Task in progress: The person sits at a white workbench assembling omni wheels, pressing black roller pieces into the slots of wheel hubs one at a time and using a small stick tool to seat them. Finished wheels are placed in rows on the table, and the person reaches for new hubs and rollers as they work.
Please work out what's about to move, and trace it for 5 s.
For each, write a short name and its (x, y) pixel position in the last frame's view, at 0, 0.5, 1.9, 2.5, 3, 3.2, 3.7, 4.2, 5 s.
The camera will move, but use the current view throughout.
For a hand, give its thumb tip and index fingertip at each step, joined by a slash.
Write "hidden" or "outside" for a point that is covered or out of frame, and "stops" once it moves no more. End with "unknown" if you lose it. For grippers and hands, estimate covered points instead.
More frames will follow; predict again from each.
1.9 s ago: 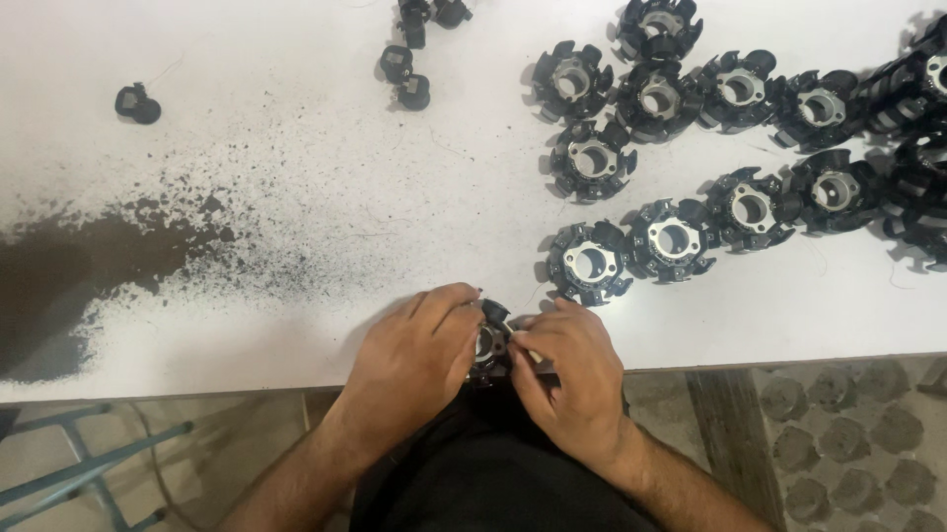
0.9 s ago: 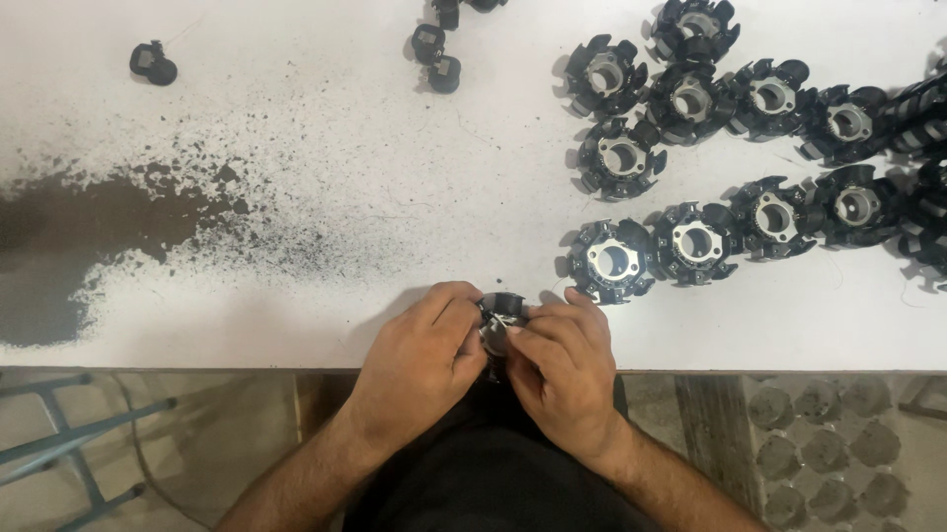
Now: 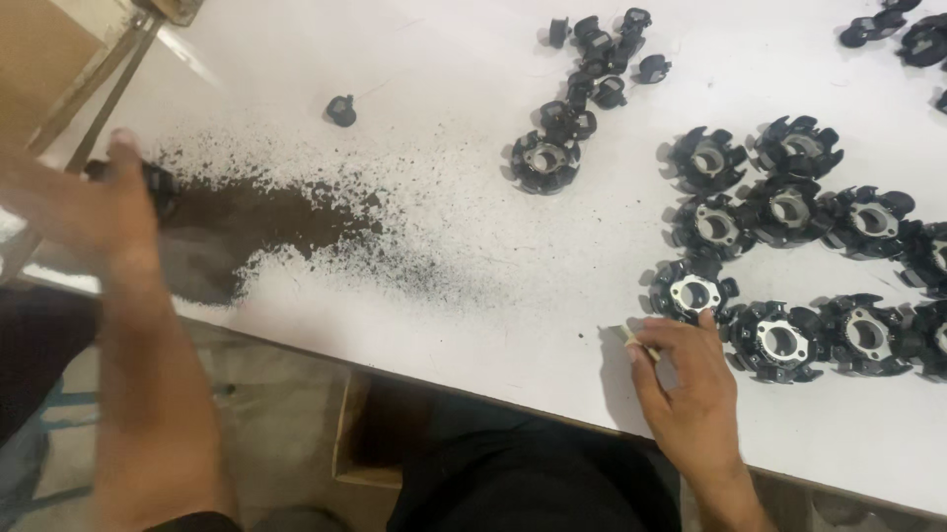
small blade with cream handle: (639, 344) (653, 359) (620, 400) (622, 433) (623, 427) (628, 428) (623, 418) (628, 398) (615, 418)
black wheel hub with metal centre: (136, 186) (295, 262) (586, 392) (584, 390) (590, 391) (591, 393) (592, 390) (596, 393) (595, 398)
left hand: (115, 103)/(25, 86) (352, 302)/(258, 216) (565, 424)/(558, 396) (584, 403)/(586, 384) (593, 401)/(590, 390) (587, 400)/(585, 390) (588, 394)/(585, 378) (587, 386)/(584, 369) (577, 385)/(582, 367)
right hand: (637, 354)/(646, 342) (662, 370)/(674, 368) (615, 418)/(628, 404) (604, 425)/(623, 411) (608, 419)/(621, 407) (610, 421)/(626, 410) (614, 422)/(625, 409) (616, 406)/(632, 392) (602, 422)/(619, 412)

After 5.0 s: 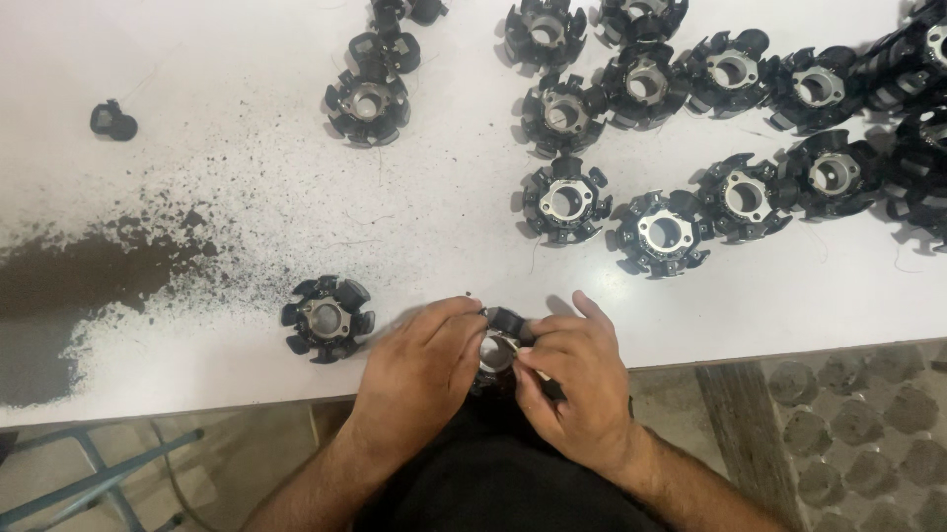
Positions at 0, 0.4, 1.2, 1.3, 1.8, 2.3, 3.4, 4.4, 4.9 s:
small blade with cream handle: (525, 359) (519, 355) (514, 345) (513, 343) (585, 304) (495, 352) (479, 357) (484, 342) (459, 347)
black wheel hub with metal centre: (496, 349) (493, 349) (486, 348) (486, 348) (536, 288) stops
black wheel hub with metal centre: (327, 318) (327, 318) (327, 318) (327, 318) (324, 314) (423, 341) (434, 342) stops
left hand: (480, 339)/(479, 320) (475, 347)/(469, 335) (477, 349)/(471, 336) (478, 349)/(472, 336) (397, 333)/(300, 251) (439, 356)/(423, 326) (443, 345)/(432, 339) (423, 339)/(417, 318) (422, 340)/(416, 324)
right hand: (517, 365)/(524, 354) (515, 364)/(522, 355) (514, 362)/(518, 354) (513, 358)/(518, 352) (566, 296)/(575, 291) (499, 361)/(499, 352) (470, 356)/(468, 341) (474, 338)/(472, 331) (464, 357)/(461, 352)

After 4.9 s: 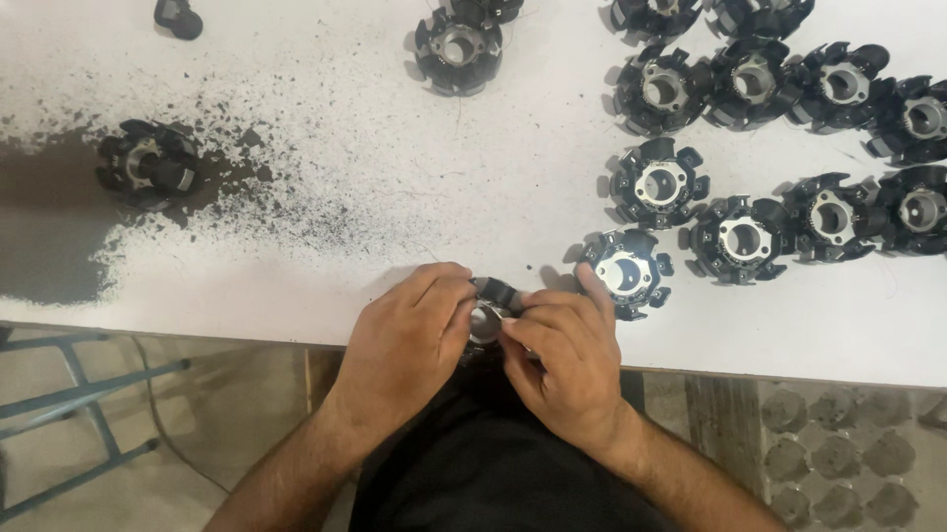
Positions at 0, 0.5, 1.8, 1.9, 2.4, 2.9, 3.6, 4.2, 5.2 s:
small blade with cream handle: (506, 321) (502, 317) (598, 306) (583, 312) (510, 321) (510, 330) (496, 317) (517, 315) (501, 323)
black wheel hub with metal centre: (484, 318) (486, 316) (545, 38) stops
black wheel hub with metal centre: (148, 163) (148, 163) (446, 302) (459, 306) (462, 302) (467, 309) (475, 311) stops
left hand: (469, 308)/(466, 290) (462, 313)/(456, 303) (464, 355)/(458, 232) (479, 363)/(472, 236) (467, 315)/(458, 288) (468, 321)/(465, 299) (473, 314)/(462, 310) (459, 297)/(454, 275) (456, 303)/(455, 285)
right hand: (507, 332)/(511, 327) (504, 328)/(507, 325) (601, 317)/(615, 304) (586, 324)/(602, 310) (506, 329)/(511, 313) (500, 328)/(505, 314) (499, 328)/(505, 317) (508, 311)/(515, 301) (493, 328)/(502, 318)

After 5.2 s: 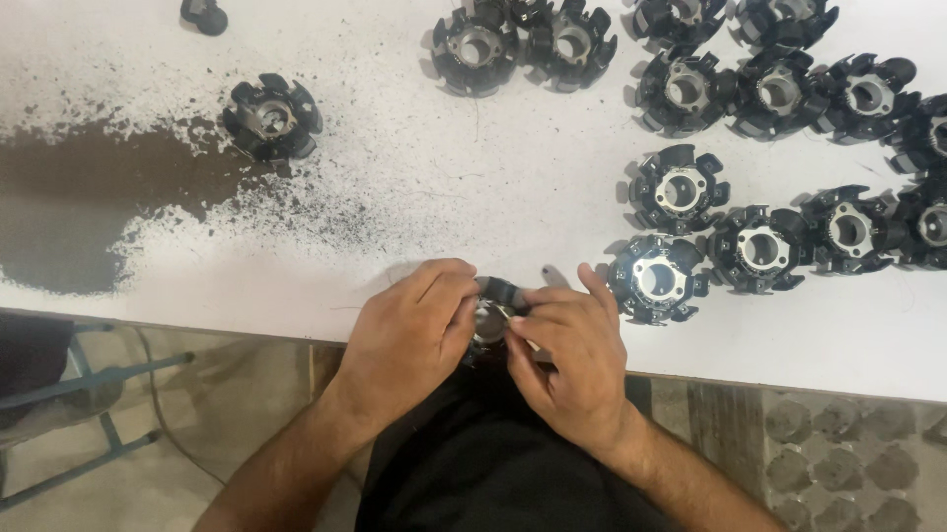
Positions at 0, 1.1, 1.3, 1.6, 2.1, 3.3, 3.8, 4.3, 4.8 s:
small blade with cream handle: (518, 325) (604, 227) (592, 273) (593, 296) (601, 317) (554, 346) (559, 339) (550, 330) (567, 320)
black wheel hub with metal centre: (488, 318) (568, 220) (605, 143) stops
black wheel hub with metal centre: (271, 118) (271, 118) (276, 118) (344, 184) (512, 307) (518, 315) (520, 311) (521, 310) (511, 317)
left hand: (473, 304)/(473, 287) (376, 220)/(345, 191) (322, 163)/(217, 52) (382, 245)/(345, 100) (546, 348)/(527, 279) (516, 327)/(517, 310) (521, 316)/(514, 308) (522, 315)/(517, 305) (501, 308)/(501, 293)
right hand: (509, 330)/(519, 321) (600, 232)/(616, 227) (602, 279)/(615, 272) (598, 301)/(612, 294) (597, 331)/(611, 321) (543, 338)/(554, 334) (547, 336)/(557, 332) (546, 334)/(554, 329) (551, 316)/(562, 312)

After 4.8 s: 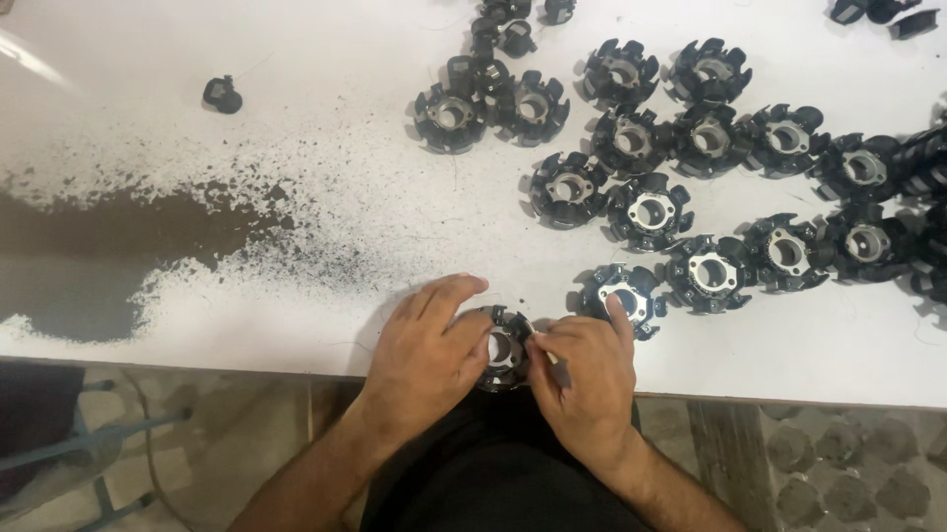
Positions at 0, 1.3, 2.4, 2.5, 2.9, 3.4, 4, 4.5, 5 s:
small blade with cream handle: (542, 343) (519, 349) (689, 367) (735, 354) (750, 354) (771, 355) stops
black wheel hub with metal centre: (621, 301) (621, 301) (621, 301) (621, 301) (715, 272) (910, 242) hidden hidden hidden
black wheel hub with metal centre: (496, 347) (502, 348) (502, 353) (501, 344) (620, 308) (801, 268) (740, 267) (896, 188) hidden
black wheel hub with metal centre: (710, 273) (710, 273) (710, 273) (710, 273) (797, 250) hidden hidden hidden hidden
black wheel hub with metal centre: (786, 253) (786, 253) (786, 253) (786, 253) (870, 243) hidden hidden hidden hidden
black wheel hub with metal centre: (784, 139) (784, 139) (784, 139) (784, 139) (784, 139) (784, 139) (784, 139) (784, 139) (766, 124)
black wheel hub with metal centre: (858, 170) (858, 170) (858, 170) (858, 170) (858, 170) (858, 170) (850, 172) outside outside
left hand: (487, 339)/(486, 325) (485, 343)/(482, 327) (526, 383)/(500, 289) (538, 393)/(531, 297) (636, 358)/(660, 264) (794, 317)/(866, 219) (737, 320)/(791, 238) (891, 273)/(933, 146) (643, 261)/(625, 216)
right hand: (533, 344)/(541, 339) (518, 364)/(528, 360) (671, 377)/(688, 374) (721, 365)/(740, 360) (666, 319)/(703, 286) (832, 285)/(878, 264) (828, 220)/(850, 174) (909, 56)/outside (756, 175)/(785, 139)

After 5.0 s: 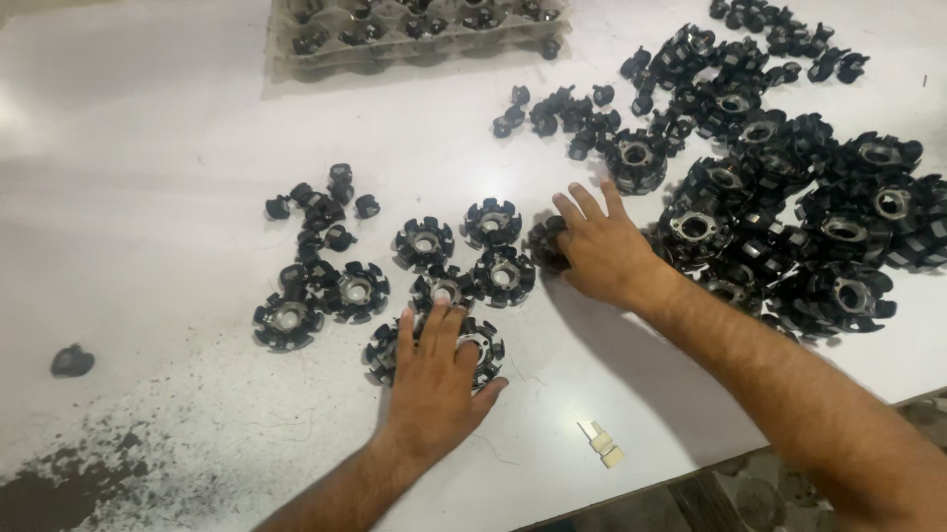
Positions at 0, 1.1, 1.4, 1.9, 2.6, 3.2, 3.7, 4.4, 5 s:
black wheel hub with metal centre: (287, 321) (287, 321) (287, 321) (287, 321) (327, 338) (367, 355) (369, 296) (607, 330) (686, 283)
black wheel hub with metal centre: (400, 352) (450, 292) (493, 309) (538, 316) hidden hidden hidden hidden hidden
black wheel hub with metal centre: (442, 293) (454, 302) (497, 321) (542, 327) hidden hidden hidden hidden hidden
black wheel hub with metal centre: (502, 275) (510, 275) (556, 226) (577, 169) hidden hidden hidden hidden hidden
black wheel hub with metal centre: (425, 244) (425, 244) (425, 244) (425, 244) (425, 244) (433, 259) (458, 290) (664, 354) (736, 327)
black wheel hub with metal centre: (491, 223) (491, 223) (491, 223) (491, 223) (579, 136) (582, 156) stops
left hand: (500, 381)/(472, 347) (476, 327)/(453, 290) (512, 352)/(494, 315) (548, 356)/(537, 319) (371, 321)/(326, 270) (386, 343)/(353, 306) (403, 319)/(369, 267) (571, 371)/(553, 236) (674, 326)/(678, 203)
right hand: (572, 278)/(580, 247) (518, 315)/(526, 280) (563, 257)/(558, 227) (552, 206)/(563, 171) (489, 219)/(496, 177) (423, 290)/(430, 249) (455, 326)/(458, 285) (653, 394)/(774, 324) (704, 361)/(861, 303)

